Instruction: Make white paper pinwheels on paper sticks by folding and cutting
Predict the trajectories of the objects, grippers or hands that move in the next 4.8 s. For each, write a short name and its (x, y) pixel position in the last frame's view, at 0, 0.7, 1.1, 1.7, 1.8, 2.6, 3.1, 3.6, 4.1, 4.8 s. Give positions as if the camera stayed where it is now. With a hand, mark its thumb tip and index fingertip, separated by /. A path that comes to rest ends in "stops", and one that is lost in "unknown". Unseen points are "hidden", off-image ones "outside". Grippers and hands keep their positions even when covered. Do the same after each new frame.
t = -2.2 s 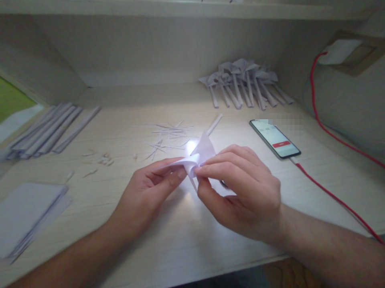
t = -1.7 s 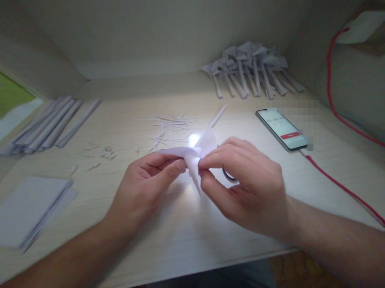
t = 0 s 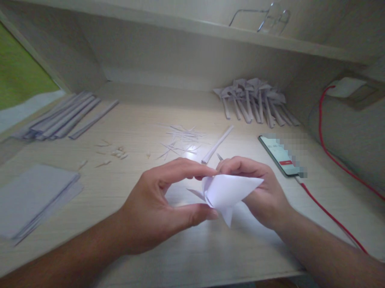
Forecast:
white paper pinwheel head: (223, 193) (216, 192) (216, 186) (211, 185) (212, 184) (215, 177) (212, 177) (212, 168) (213, 167) (207, 172)
left hand: (217, 211)/(220, 177) (203, 196)/(215, 188) (208, 191)/(212, 177) (210, 182)/(202, 168) (209, 180)/(197, 157) (203, 186)/(206, 179) (200, 179)/(201, 175) (214, 180)/(209, 164) (214, 179)/(209, 163) (210, 176)/(209, 167)
right hand: (220, 186)/(223, 185) (213, 192)/(216, 187) (213, 189)/(216, 186) (213, 190)/(216, 189) (213, 188)/(218, 188) (217, 181)/(217, 175) (216, 182)/(217, 182) (215, 176)/(216, 176) (217, 174)/(218, 177) (216, 184)/(209, 185)

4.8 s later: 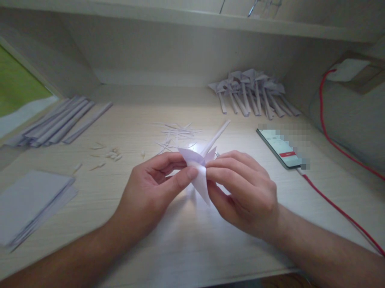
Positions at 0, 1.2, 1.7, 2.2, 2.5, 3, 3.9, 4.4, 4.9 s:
white paper pinwheel head: (198, 168) (203, 168) (202, 176) (201, 177) (199, 180) (198, 179) (196, 166) (194, 164) (195, 168)
left hand: (200, 172)/(200, 163) (205, 185)/(204, 163) (202, 179)/(202, 168) (201, 176)/(198, 172) (198, 173)/(196, 174) (197, 172)/(199, 172) (199, 173)/(201, 161) (194, 166)/(198, 162) (199, 169)/(197, 159)
right hand: (209, 180)/(200, 181) (205, 171)/(205, 165) (204, 177)/(203, 174) (202, 180)/(202, 177) (203, 183)/(202, 181) (204, 184)/(203, 174) (207, 175)/(208, 176) (208, 175)/(209, 170) (207, 174)/(206, 174)

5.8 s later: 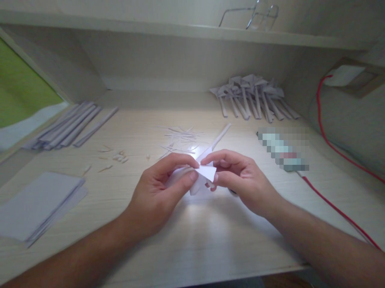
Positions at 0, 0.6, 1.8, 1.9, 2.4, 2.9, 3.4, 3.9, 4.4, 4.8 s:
white paper pinwheel head: (200, 173) (198, 166) (194, 162) (193, 164) (201, 176) (201, 183) (200, 199) (201, 194) stops
left hand: (196, 173)/(199, 169) (197, 175)/(193, 163) (186, 162)/(178, 156) (187, 164)/(178, 151) (189, 171)/(198, 170) (190, 173)/(201, 175) (191, 185)/(202, 188) (190, 180)/(200, 182) (189, 178)/(200, 179) (192, 183)/(201, 182)
right hand: (209, 177)/(202, 164) (212, 173)/(213, 174) (214, 174)/(214, 176) (216, 172)/(214, 173) (214, 176)/(213, 176) (214, 176)/(215, 175) (214, 192)/(210, 195) (214, 187)/(212, 188) (212, 184)/(210, 184) (212, 184)/(209, 185)

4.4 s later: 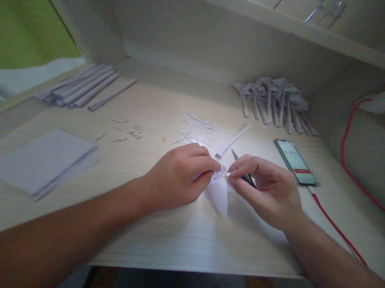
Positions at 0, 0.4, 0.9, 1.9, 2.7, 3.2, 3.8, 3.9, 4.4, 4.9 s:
white paper pinwheel head: (218, 185) (220, 186) (218, 197) (222, 169) (239, 159) (234, 156) (226, 169) (226, 169) (228, 171) (229, 170)
left hand: (212, 169)/(222, 172) (213, 174)/(222, 175) (210, 179)/(220, 188) (212, 161)/(227, 126) (223, 163)/(236, 171) (232, 171)/(239, 170) (227, 174)/(237, 178) (228, 174)/(236, 176) (228, 167)/(230, 167) (228, 170)/(228, 165)
right hand: (233, 180)/(234, 180) (231, 180)/(231, 180) (230, 189)/(226, 189) (238, 173)/(241, 170) (258, 171)/(265, 171) (246, 173)/(247, 175) (234, 177)/(231, 179) (233, 176)/(232, 179) (231, 175)/(234, 177) (229, 175)/(235, 177)

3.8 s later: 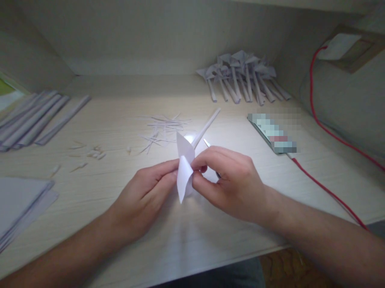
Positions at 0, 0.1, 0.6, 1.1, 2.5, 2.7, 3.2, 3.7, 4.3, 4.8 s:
left hand: (186, 171)/(201, 172) (187, 171)/(200, 170) (185, 164)/(191, 163) (185, 167)/(188, 161) (182, 169)/(184, 167) (182, 170)/(185, 173) (180, 168)/(180, 167) (178, 170)/(182, 172) (178, 170)/(181, 173) (176, 170)/(182, 170)
right hand: (196, 172)/(193, 175) (195, 172)/(194, 174) (192, 171)/(195, 172) (191, 171)/(197, 172) (191, 173)/(189, 172) (192, 171)/(190, 173) (196, 168)/(197, 174) (196, 171)/(191, 176) (191, 170)/(183, 172) (192, 167)/(193, 173)

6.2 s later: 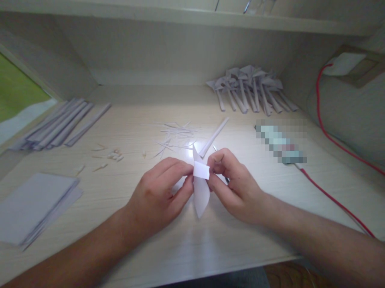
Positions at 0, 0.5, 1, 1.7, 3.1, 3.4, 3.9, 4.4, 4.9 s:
white paper pinwheel head: (200, 176) (199, 173) (196, 168) (195, 171) (216, 151) (215, 148) (229, 82) (237, 47) (268, 18)
rolled white paper stick: (89, 124) (89, 124) (89, 124) (89, 124) (84, 121) (89, 124) (138, 79) (165, 91) (201, 95)
left hand: (190, 177)/(196, 178) (193, 177)/(200, 178) (199, 172)/(199, 173) (197, 175)/(201, 173) (103, 98)/(100, 97) (100, 113)/(99, 114) (135, 20)/(141, 46) (158, 14)/(173, 35) (215, 55)/(223, 57)
right hand: (208, 176)/(210, 175) (206, 174)/(211, 171) (200, 173)/(194, 171) (194, 169)/(198, 178) (218, 143)/(213, 160) (218, 140)/(216, 157) (229, 77)/(234, 96) (238, 32)/(234, 59) (271, 8)/(264, 38)

